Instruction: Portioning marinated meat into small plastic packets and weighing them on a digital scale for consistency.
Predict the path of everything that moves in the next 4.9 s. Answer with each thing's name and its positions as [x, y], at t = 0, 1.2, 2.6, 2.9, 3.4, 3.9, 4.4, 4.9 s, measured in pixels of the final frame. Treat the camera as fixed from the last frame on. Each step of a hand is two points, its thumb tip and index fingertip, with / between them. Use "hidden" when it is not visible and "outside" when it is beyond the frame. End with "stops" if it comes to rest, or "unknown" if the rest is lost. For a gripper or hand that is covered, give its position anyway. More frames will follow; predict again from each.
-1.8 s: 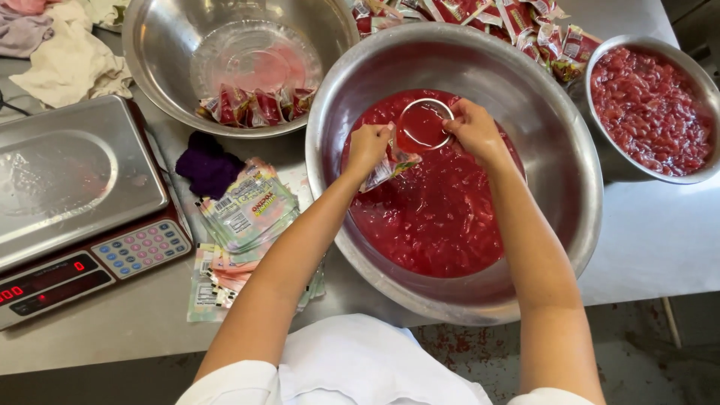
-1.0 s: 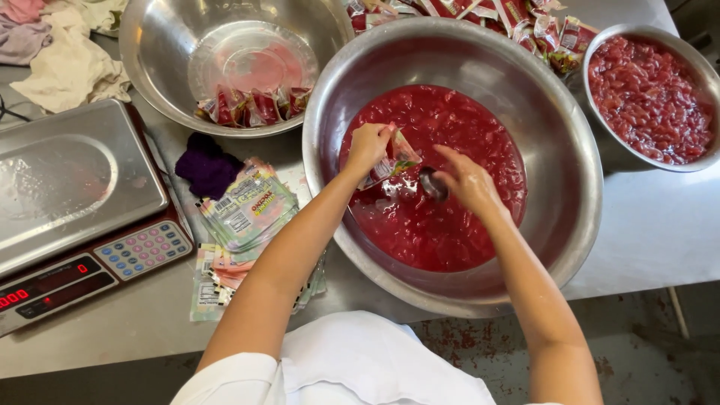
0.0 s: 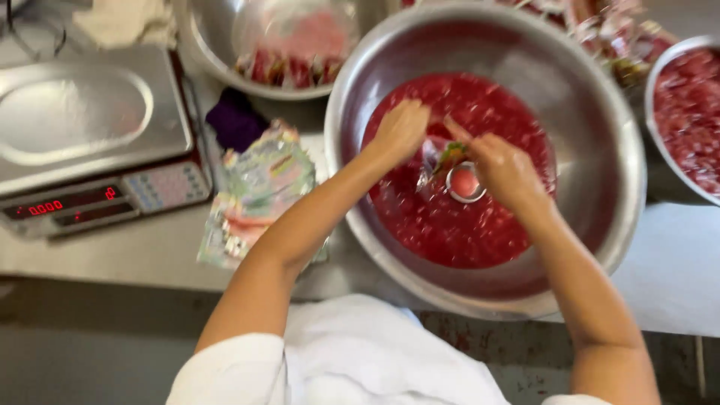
printed plastic packet: [440, 158] [96, 106] hidden outside outside [308, 10] [429, 162] [474, 202]
purple cloth: [236, 119] [236, 119] [247, 117] [244, 102] [108, 119] [237, 129] stops
left hand: [421, 127]/[422, 115] [51, 89]/[60, 97] [247, 132]/[247, 111] [202, 96]/[208, 91] [103, 122]/[53, 86] [241, 73]/[216, 25] [418, 154]/[435, 149] [453, 192]/[471, 193]
right hand: [473, 159]/[471, 156] [79, 119]/[35, 66] unknown

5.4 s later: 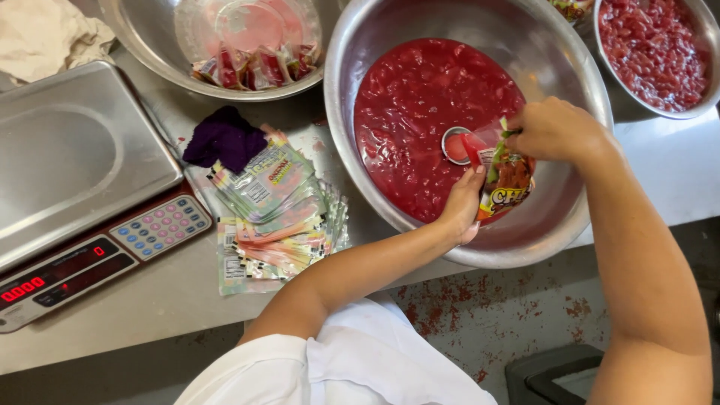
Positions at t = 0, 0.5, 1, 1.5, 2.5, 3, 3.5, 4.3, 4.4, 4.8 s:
printed plastic packet: [502, 171] [229, 92] [35, 171] [28, 168] [253, 56] [320, 22] stops
printed plastic packet: hidden hidden hidden hidden [267, 175] [267, 175] [272, 178] [275, 171] [276, 169] [266, 137]
left hand: [481, 167]/[493, 164] [197, 104]/[200, 78] [23, 194]/outside outside [102, 188]/[96, 172] [292, 200]/[291, 180] [279, 173]/[283, 169] [291, 183]/[289, 180] [283, 177]/[283, 177] [292, 170]/[290, 167]
right hand: [512, 140]/[516, 150] [240, 86]/[268, 89] [29, 151]/[19, 140] [28, 162]/[13, 139] unknown

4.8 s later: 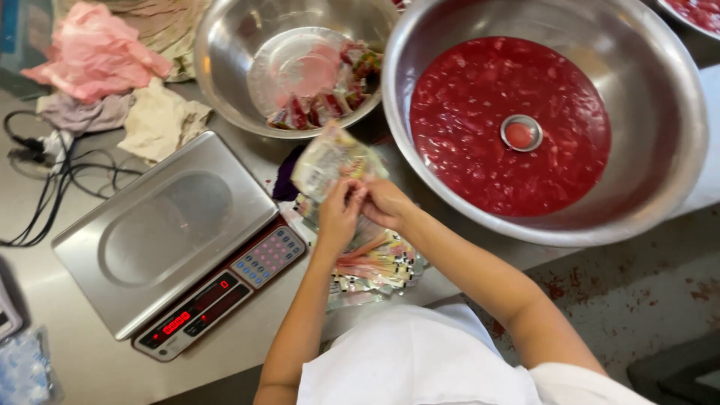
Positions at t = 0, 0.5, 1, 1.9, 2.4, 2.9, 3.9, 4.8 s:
printed plastic packet: [335, 166] [377, 98] [450, 44] [463, 30] [469, 61] [474, 76] [464, 68] [466, 81]
left hand: [364, 189]/[362, 187] [392, 122]/[386, 99] [422, 45]/[421, 16] [456, 52]/[463, 26] [459, 74]/[465, 51] [465, 71]/[464, 64] [436, 57]/[437, 55] [444, 64]/[443, 63]
right hand: [352, 182]/[345, 176] [376, 108]/[366, 96] [487, 100]/[474, 81] [484, 102]/[490, 88] [497, 159]/[478, 154] [529, 105]/[520, 91] [473, 86]/[471, 77] [499, 46]/[492, 35]

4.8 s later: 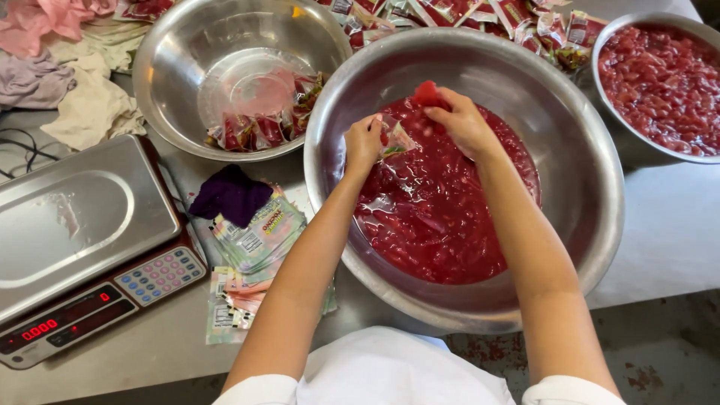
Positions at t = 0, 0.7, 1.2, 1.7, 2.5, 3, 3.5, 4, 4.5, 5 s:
printed plastic packet: [394, 138] [391, 145] [405, 142] [156, 157] [39, 254] [41, 247] [79, 230] [169, 127] [405, 159] [402, 157]
red marinated meat piece: [428, 94] [391, 135] hidden hidden hidden hidden hidden hidden hidden hidden
red marinated meat piece: hidden hidden hidden hidden hidden hidden hidden hidden [454, 155] [401, 148]
left hand: [380, 117]/[383, 115] [385, 122]/[389, 123] [393, 122]/[396, 117] [113, 139]/[124, 144] [169, 209]/[151, 195] [79, 219]/[48, 204] [23, 207]/[41, 214] [134, 95]/[141, 88] [404, 132]/[406, 130] [401, 132]/[405, 127]
right hand: [422, 114]/[417, 101] [405, 139]/[410, 129] [432, 123]/[436, 123] [438, 183]/[440, 187] [402, 162]/[404, 152] [411, 186]/[408, 183] [425, 173]/[424, 167] [427, 170]/[413, 162] [449, 162]/[442, 150] [416, 139]/[409, 128]

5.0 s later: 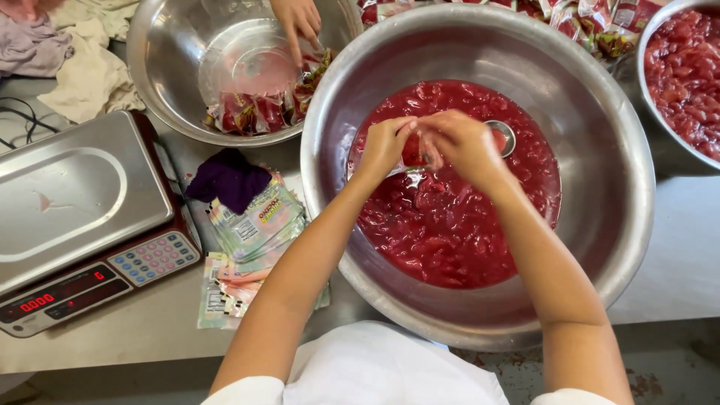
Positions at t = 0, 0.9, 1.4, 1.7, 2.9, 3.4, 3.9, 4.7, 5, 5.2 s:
small steel cup: [498, 138] [440, 143] [441, 143] [446, 142] [454, 126] [453, 170] stops
printed plastic packet: [414, 153] [405, 141] [404, 141] [404, 140] [398, 146] [419, 141] [326, 152] [4, 234] [9, 222] outside
left hand: [415, 124]/[420, 118] [402, 112]/[405, 109] [400, 110]/[402, 108] [399, 109]/[400, 109] [393, 117]/[397, 123] [419, 112]/[427, 107] [314, 106]/[326, 105] outside/[14, 196] outside outside
right hand: [430, 136]/[423, 124] [453, 149]/[456, 141] [456, 150]/[457, 145] [461, 145]/[462, 141] [472, 132]/[475, 129] [444, 150]/[443, 149] [367, 156]/[355, 144] [17, 216]/outside [27, 219]/outside [49, 212]/outside

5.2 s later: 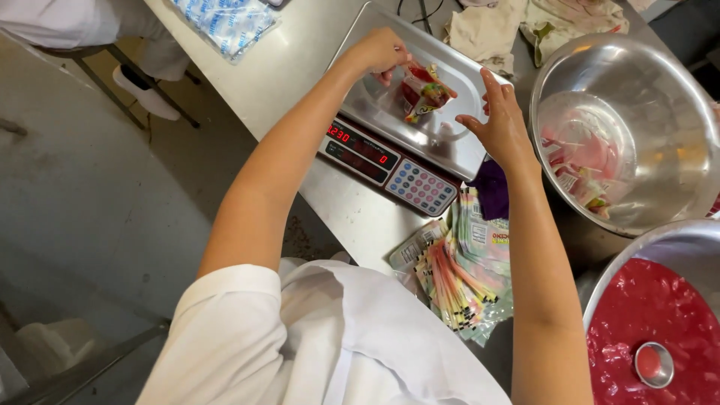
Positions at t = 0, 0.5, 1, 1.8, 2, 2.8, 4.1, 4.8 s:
printed plastic packet: [423, 91] [423, 91] [428, 89] [590, 113] [618, 117] [661, 196] hidden [716, 230]
printed plastic packet: hidden hidden hidden [510, 223] [510, 223] [502, 238] outside outside
left hand: [409, 56]/[408, 63] [408, 56]/[407, 68] [420, 64]/[403, 48] [384, 59]/[382, 40] [392, 74]/[395, 57] [498, 260]/[500, 257] [718, 266]/outside [705, 294]/outside
right hand: [460, 118]/[483, 68] [436, 112]/[462, 58] [430, 106]/[447, 61] unknown

